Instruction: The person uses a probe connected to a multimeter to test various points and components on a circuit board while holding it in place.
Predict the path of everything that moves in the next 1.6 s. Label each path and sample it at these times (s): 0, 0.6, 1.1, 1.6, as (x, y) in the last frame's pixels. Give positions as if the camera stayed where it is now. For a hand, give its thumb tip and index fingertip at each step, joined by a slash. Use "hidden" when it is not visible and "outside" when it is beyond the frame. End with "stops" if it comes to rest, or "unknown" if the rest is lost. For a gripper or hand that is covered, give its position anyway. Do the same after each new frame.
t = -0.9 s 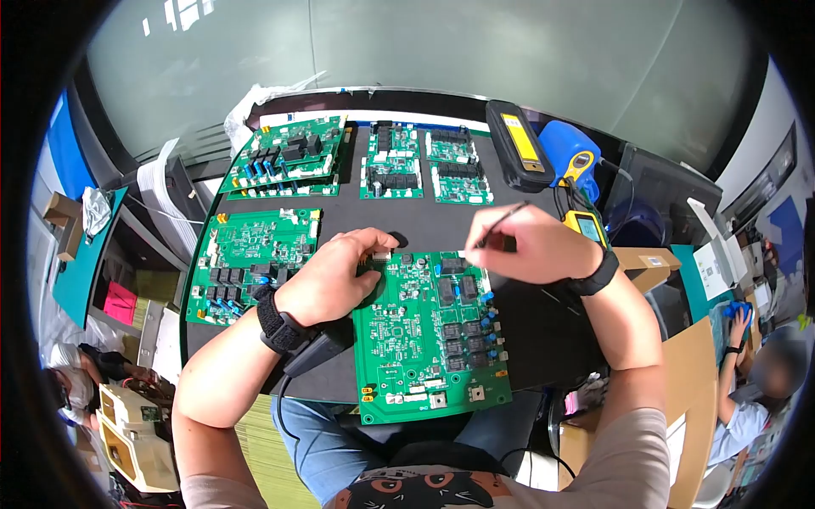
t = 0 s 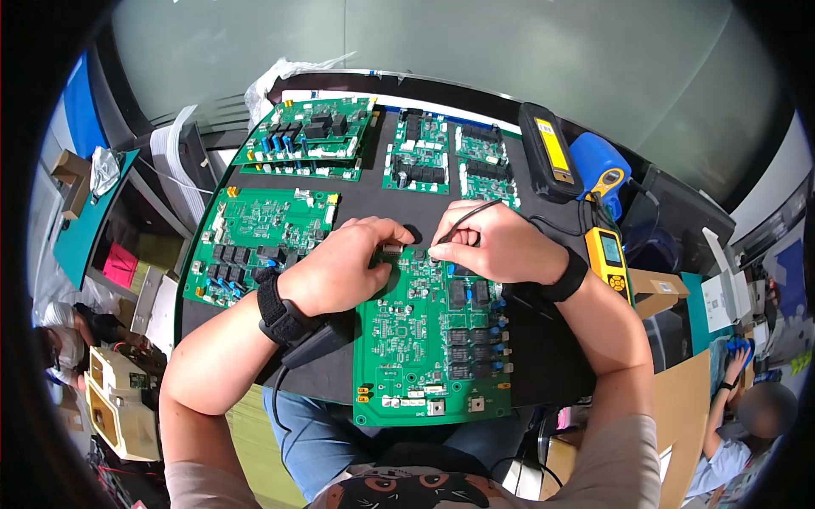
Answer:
right hand: (438, 256)/(440, 250) (446, 262)/(454, 259) stops

